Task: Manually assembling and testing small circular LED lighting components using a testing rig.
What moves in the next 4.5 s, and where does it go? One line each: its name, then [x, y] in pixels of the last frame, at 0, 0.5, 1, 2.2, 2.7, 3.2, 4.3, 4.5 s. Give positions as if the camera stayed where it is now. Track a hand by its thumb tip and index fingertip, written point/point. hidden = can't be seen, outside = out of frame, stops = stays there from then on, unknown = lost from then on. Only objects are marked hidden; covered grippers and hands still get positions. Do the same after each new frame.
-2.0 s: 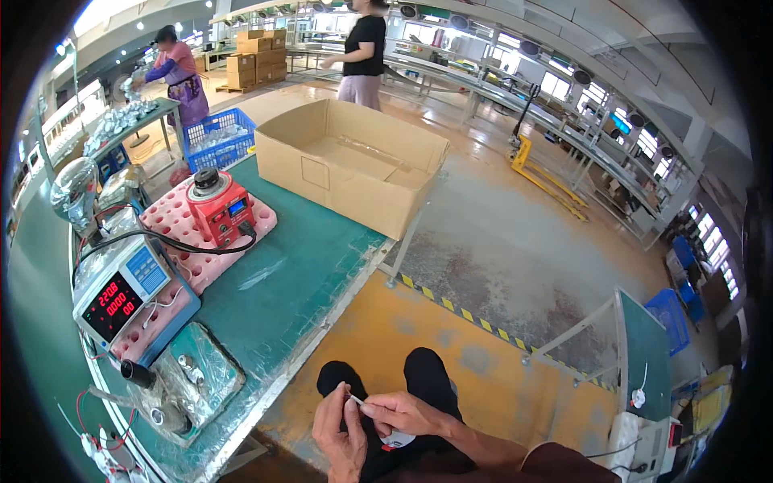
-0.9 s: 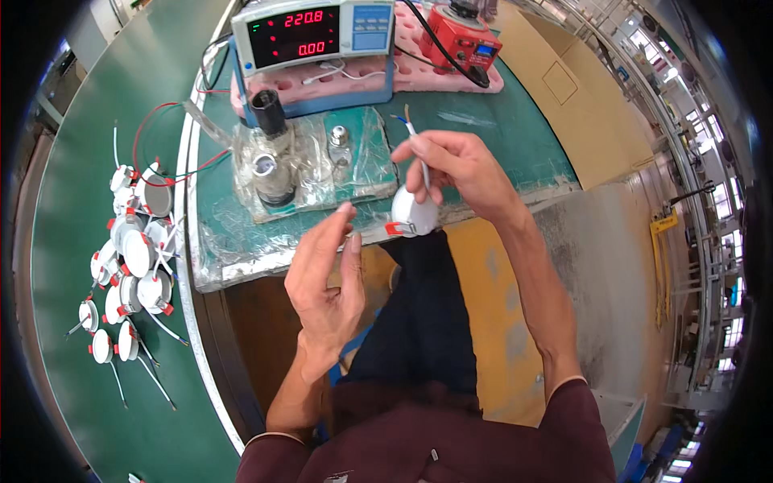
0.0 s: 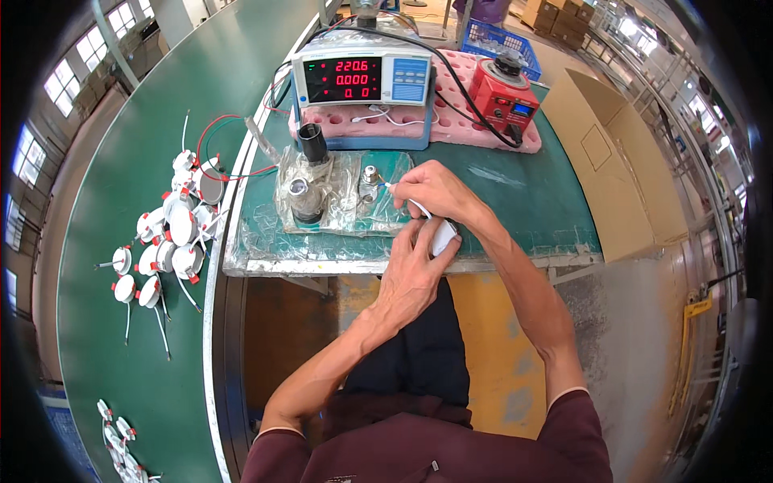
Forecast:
white round LED downlight with red clips: [441, 237] [435, 236] [438, 235] [436, 234] [437, 235] [436, 235] [447, 240] [257, 313]
left hand: [435, 266]/[458, 239] [434, 263]/[453, 242] [433, 263]/[455, 235] [431, 254]/[453, 235] [430, 255]/[454, 236] [435, 253]/[449, 236] [440, 268]/[447, 252] [281, 337]/[270, 324]
right hand: [394, 191]/[404, 208] [395, 194]/[403, 208] [392, 194]/[405, 206] [391, 197]/[399, 207] [392, 197]/[399, 206] [389, 195]/[398, 205] [401, 178]/[409, 199] [342, 202]/[349, 226]

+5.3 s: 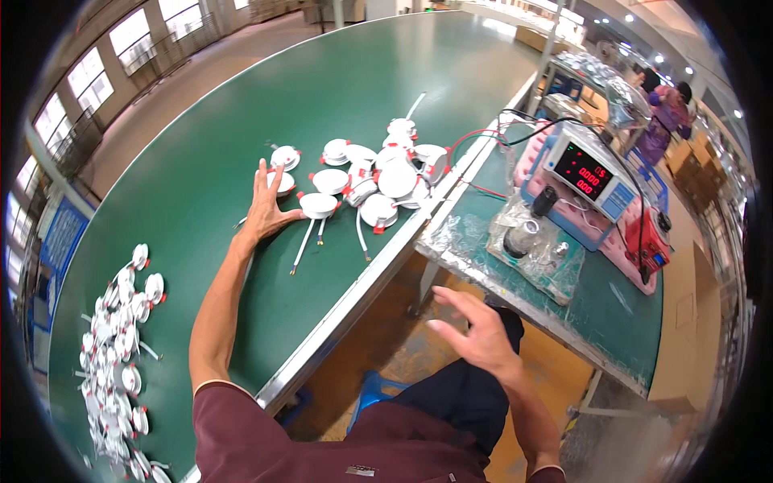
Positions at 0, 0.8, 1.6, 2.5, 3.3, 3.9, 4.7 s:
white round LED downlight with red clips: [378, 210] [378, 210] [595, 325] [588, 333] [576, 341] [581, 332] [577, 318]
white round LED downlight with red clips: [280, 184] [280, 151] hidden hidden hidden hidden hidden
left hand: [306, 217]/[280, 162] [289, 161]/[281, 139] [552, 349]/[591, 338] [579, 274]/[572, 272] [556, 291]/[573, 274] [556, 292]/[571, 279] [570, 337]/[584, 329]
right hand: [434, 324]/[438, 290] [374, 217]/[383, 198] [605, 308]/[606, 297] [586, 294]/[577, 297] [574, 286]/[564, 289] [582, 278]/[571, 282] [557, 265]/[558, 278]

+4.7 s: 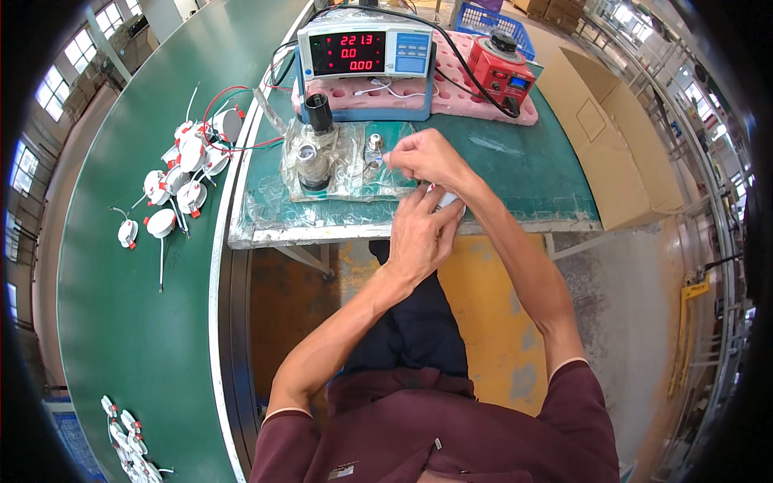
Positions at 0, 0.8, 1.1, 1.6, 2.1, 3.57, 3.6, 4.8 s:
white round LED downlight with red clips: [444, 200] [443, 187] [442, 187] [440, 187] [440, 183] [445, 187] [446, 187] [440, 179]
left hand: [454, 223]/[465, 206] [445, 206]/[459, 190] [443, 205]/[456, 190] [441, 203]/[455, 188] [442, 202]/[456, 187] [444, 200]/[454, 186] [444, 200]/[454, 186] [438, 200]/[459, 177]

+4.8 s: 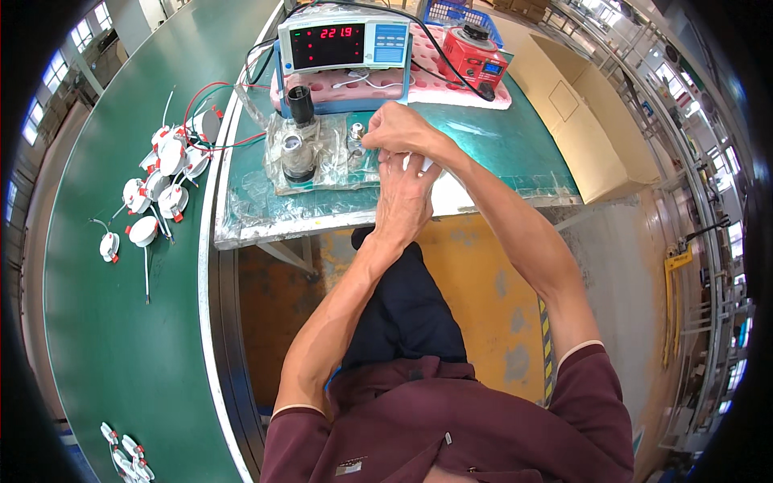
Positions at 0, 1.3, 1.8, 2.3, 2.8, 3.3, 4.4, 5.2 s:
white round LED downlight with red clips: [422, 164] [420, 164] [422, 164] [428, 164] [345, 197] [267, 255] stops
blue plastic stool: hidden hidden hidden hidden hidden [329, 377] [329, 379] [364, 411]
left hand: [421, 185]/[441, 161] [432, 177]/[435, 160] [429, 179]/[441, 165] [429, 177]/[438, 158] [325, 238]/[321, 214] [254, 279]/[261, 261] [331, 400]/[335, 396] [340, 416]/[353, 420]
right hand: [370, 143]/[385, 147] [370, 144]/[383, 147] [372, 143]/[386, 147] [372, 141]/[386, 145] [338, 129]/[339, 143] [369, 290]/[361, 286] [371, 274]/[368, 276] [321, 263]/[329, 265]

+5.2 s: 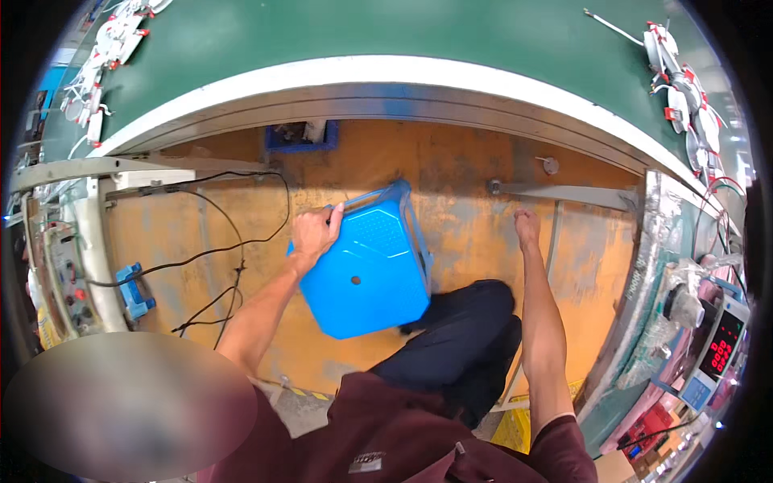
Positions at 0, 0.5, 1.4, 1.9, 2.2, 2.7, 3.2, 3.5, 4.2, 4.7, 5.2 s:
white round LED downlight with red clips: [550, 165] [550, 165] [519, 192] [488, 217] outside hidden hidden hidden hidden hidden hidden
white round LED downlight with red clips: [693, 94] [693, 94] [693, 94] [693, 94] [693, 94] [693, 94] [693, 94] [693, 94] [690, 67] [682, 337] [574, 407]
white round LED downlight with red clips: [653, 51] [653, 51] [653, 51] [653, 51] [653, 51] [653, 51] [653, 51] [653, 51] [579, 37] [603, 29] [603, 29]
bunch of white LED downlights: [688, 106] [688, 106] [688, 106] [688, 106] [688, 106] [688, 106] [677, 96] [663, 61] stops
blue plastic stool: [360, 268] [394, 258] [378, 249] [376, 263] [384, 264] [369, 263] [537, 190] [537, 190] hidden hidden hidden
left hand: [338, 207]/[327, 219] [339, 213]/[334, 217] [355, 217]/[346, 213] [356, 211]/[348, 220] [357, 211]/[353, 214] [341, 217]/[333, 224] [567, 47]/[568, 46] outside [549, 56]/outside [657, 387]/[701, 316] [572, 415]/[596, 391]
right hand: [514, 208]/[510, 217] [553, 185]/[554, 183] [549, 184]/[551, 177] [504, 264]/[489, 257] [262, 93]/[268, 14] [717, 108]/[729, 125] [676, 88]/[684, 112] [648, 36]/[654, 48] [687, 59]/[687, 61] unknown

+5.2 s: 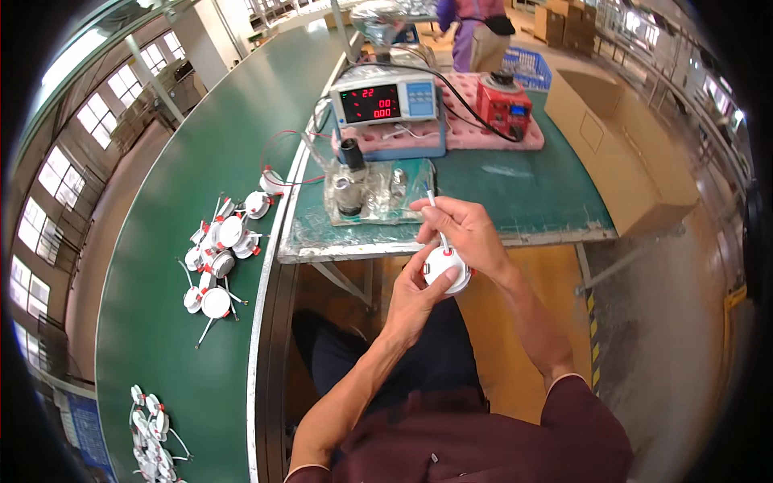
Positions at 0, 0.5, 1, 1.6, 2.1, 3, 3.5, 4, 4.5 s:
white round LED downlight with red clips: [446, 270] [468, 305] [481, 304] [470, 259] [466, 238] [464, 224] [463, 214] [469, 217] [461, 210]
left hand: [447, 273]/[436, 248] [422, 240]/[422, 247] [430, 254]/[432, 240] [468, 283]/[474, 253] [474, 254]/[469, 229] [471, 238]/[477, 222] [465, 233]/[477, 212] [469, 229]/[476, 213] [465, 224]/[476, 207]
right hand: [427, 215]/[415, 207] [442, 262]/[430, 271] [445, 260]/[445, 278] [457, 192]/[440, 209] [440, 190]/[438, 203] [421, 191]/[432, 198] [424, 188]/[433, 192] stops

